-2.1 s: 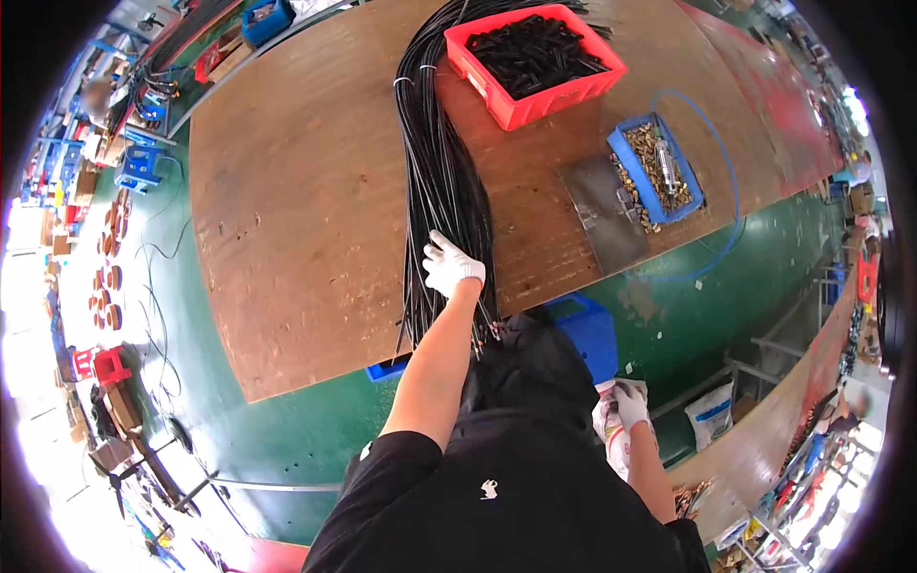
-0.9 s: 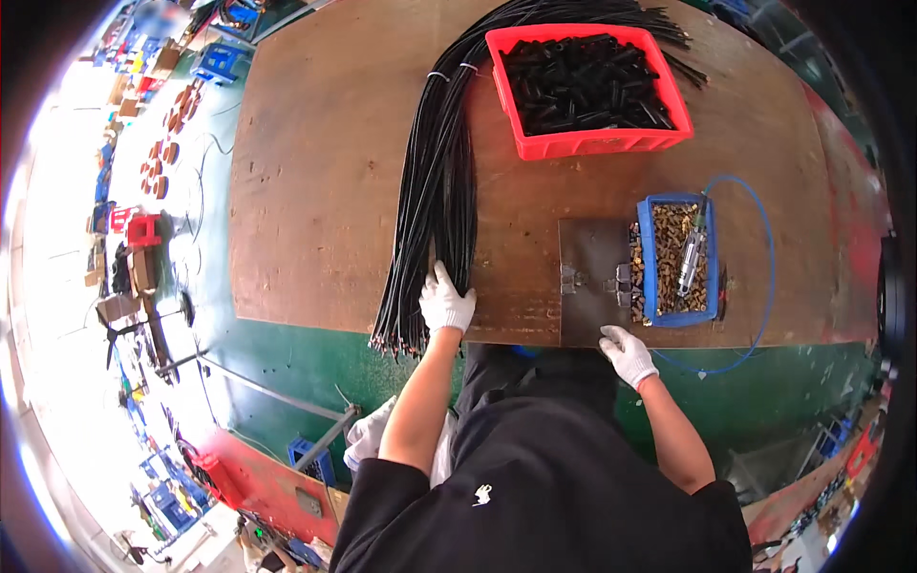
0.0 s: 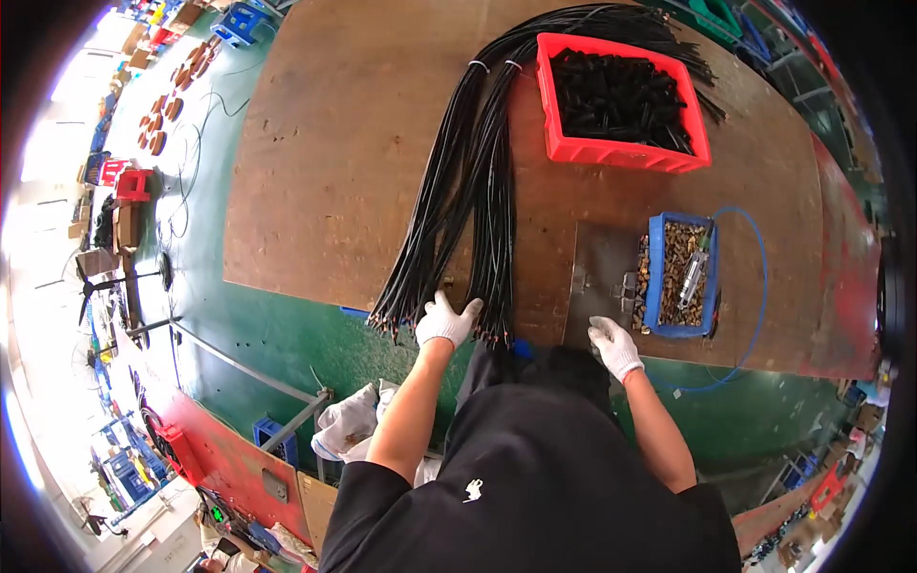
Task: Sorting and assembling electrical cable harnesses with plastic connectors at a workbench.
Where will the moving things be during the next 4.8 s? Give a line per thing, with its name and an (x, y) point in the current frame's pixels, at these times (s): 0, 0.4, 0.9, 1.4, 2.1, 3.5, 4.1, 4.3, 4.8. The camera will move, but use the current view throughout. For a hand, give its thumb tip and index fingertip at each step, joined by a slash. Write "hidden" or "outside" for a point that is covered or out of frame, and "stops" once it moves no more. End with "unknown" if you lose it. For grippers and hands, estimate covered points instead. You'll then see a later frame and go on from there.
bundle of black cables: (489, 175) (487, 165) (488, 158) (487, 154) (461, 168) (488, 151) stops
handful of black plastic connector sleeves: hidden hidden hidden hidden hidden hidden (603, 112) (618, 106) (647, 104)
left hand: (478, 302)/(436, 294) (519, 273)/(483, 249) (503, 276)/(479, 250) (502, 283)/(477, 256) (480, 286)/(457, 260) (502, 285)/(477, 258) stops
right hand: (591, 330)/(591, 320) (586, 329)/(587, 319) (649, 220)/(653, 203) (606, 126)/(612, 84) (586, 117)/(578, 98) (608, 128)/(614, 92) (603, 124)/(601, 105) (614, 118)/(611, 102) (638, 106)/(631, 87)

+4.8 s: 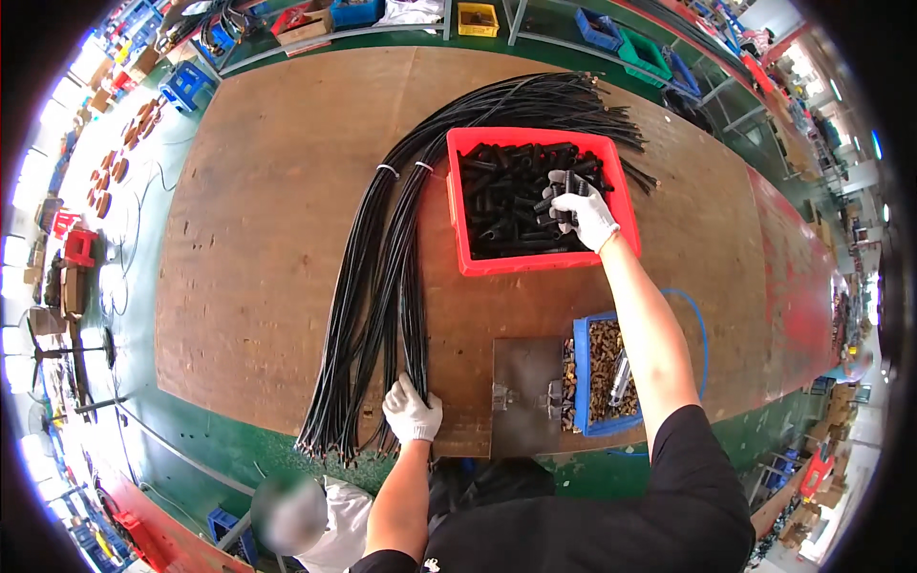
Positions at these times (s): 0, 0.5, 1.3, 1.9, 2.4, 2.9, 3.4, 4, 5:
bundle of black cables: (403, 265) (401, 285) (401, 285) (401, 285) (401, 285) (401, 285) (402, 278) (402, 280) (405, 291)
handful of black plastic connector sleeves: (569, 196) (508, 409) (486, 410) (488, 415) (484, 416) (472, 412) (461, 397) (446, 392) (488, 470)
left hand: (428, 396)/(401, 375) (472, 414)/(460, 378) (466, 411)/(465, 401) (474, 417)/(469, 407) (468, 414)/(467, 401) (463, 413)/(448, 394) (435, 415)/(414, 401) (421, 408)/(408, 400) (437, 416)/(439, 410)
right hand: (558, 201)/(551, 179) (523, 420)/(490, 397) (478, 414)/(479, 400) (481, 429)/(480, 405) (475, 422)/(476, 408) (459, 424)/(462, 403) (462, 409)/(467, 390) (455, 402)/(454, 389) (477, 487)/(482, 464)

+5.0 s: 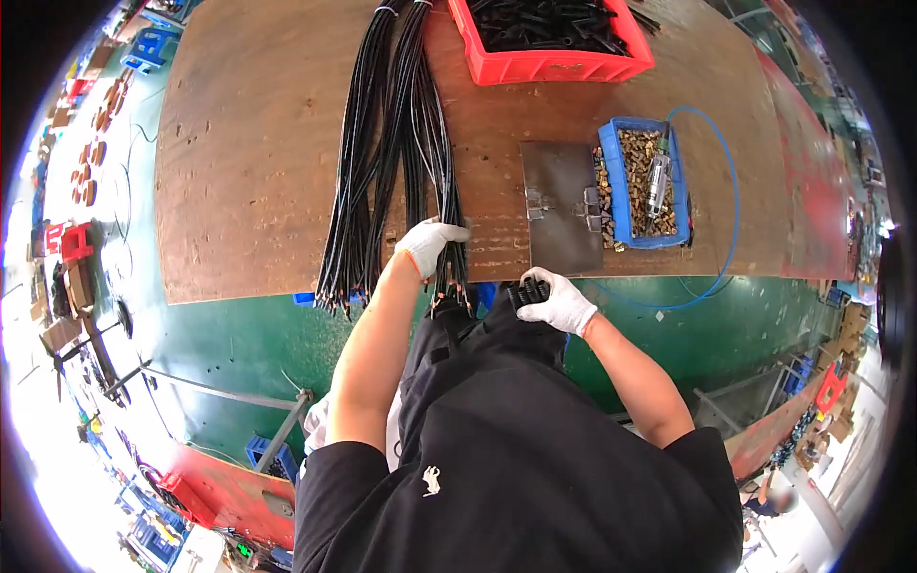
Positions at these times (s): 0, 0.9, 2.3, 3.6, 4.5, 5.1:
handful of black plastic connector sleeves: (530, 294) (532, 299) (521, 266) (510, 268) (495, 213) (490, 215)
left hand: (467, 233)/(468, 230) (479, 225)/(478, 223) (461, 234)/(464, 229) (474, 228)/(470, 223) (465, 223)/(467, 223) (442, 208)/(464, 219)
right hand: (522, 315)/(523, 290) (522, 323)/(522, 296) (507, 285)/(504, 269) (498, 289)/(500, 280) (483, 192)/(479, 192) (467, 219)/(479, 208)

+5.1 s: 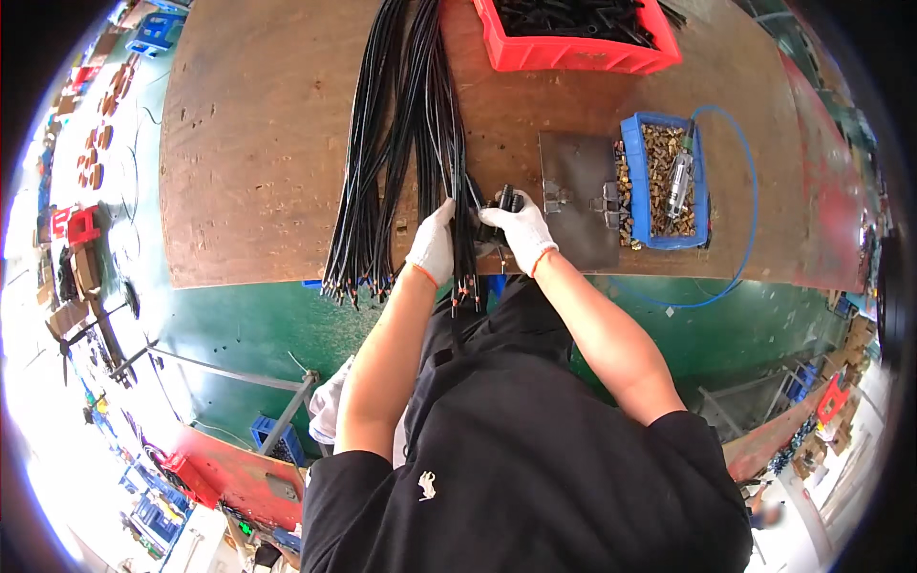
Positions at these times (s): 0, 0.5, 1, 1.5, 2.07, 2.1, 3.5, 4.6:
handful of black plastic connector sleeves: (506, 206) (534, 253) (531, 246) (528, 246) (556, 293) (556, 293) (543, 237) (545, 282)
left hand: (455, 197)/(479, 209) (487, 212)/(486, 212) (505, 219)/(499, 214) (500, 220)/(498, 221) (496, 211)/(497, 211) (496, 211)/(496, 210) (494, 221)/(494, 222) (501, 220)/(495, 219)
right hand: (482, 209)/(494, 198) (517, 258)/(521, 245) (521, 255)/(526, 242) (515, 256)/(511, 244) (542, 312)/(541, 285) (541, 313)/(539, 285) (527, 252)/(526, 236) (533, 298)/(530, 286)

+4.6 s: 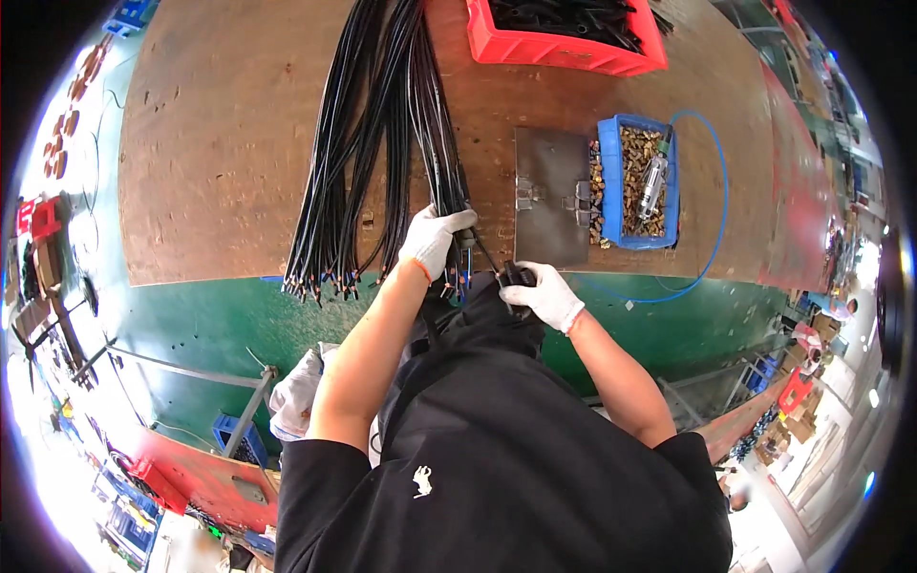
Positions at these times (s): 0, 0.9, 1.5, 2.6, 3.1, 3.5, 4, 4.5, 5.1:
handful of black plastic connector sleeves: (516, 279) (495, 213) (518, 294) (533, 296) (504, 261) (486, 196) (514, 267) (510, 284) (504, 264)
left hand: (473, 216)/(467, 215) (454, 211)/(455, 210) (468, 207)/(469, 203) (469, 207)/(465, 205) (476, 210)/(472, 212) (431, 207)/(438, 216) (465, 206)/(464, 203) stops
right hand: (504, 296)/(499, 282) (481, 222)/(482, 215) (508, 309)/(508, 287) (523, 308)/(521, 294) (491, 266)/(492, 261) (473, 166)/(465, 181) (498, 277)/(499, 255) (498, 295)/(498, 276) (490, 272)/(495, 256)

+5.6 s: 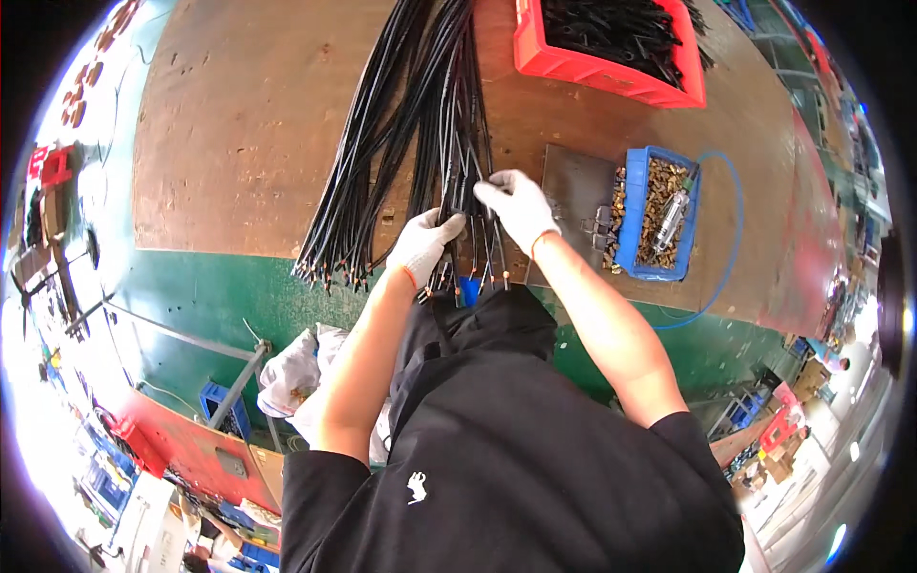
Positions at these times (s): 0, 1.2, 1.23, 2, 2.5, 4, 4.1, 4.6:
bundle of black cables: (454, 97) (459, 85) (459, 84) (447, 91) (453, 91) (443, 76) stops
handful of black plastic connector sleeves: (493, 196) (524, 298) (523, 296) (460, 190) hidden hidden hidden hidden
left hand: (462, 220)/(466, 224) (489, 215)/(487, 218) (491, 216)/(488, 218) (440, 211)/(445, 218) (467, 240)/(451, 232) (403, 178)/(398, 135) (407, 165)/(403, 120) (412, 164)/(404, 135)
right hand: (479, 192)/(492, 182) (514, 312)/(512, 291) (513, 309)/(510, 290) (450, 196)/(466, 185) (450, 183)/(466, 180) (534, 260)/(532, 258) (539, 262)/(538, 260) (540, 254)/(538, 253)

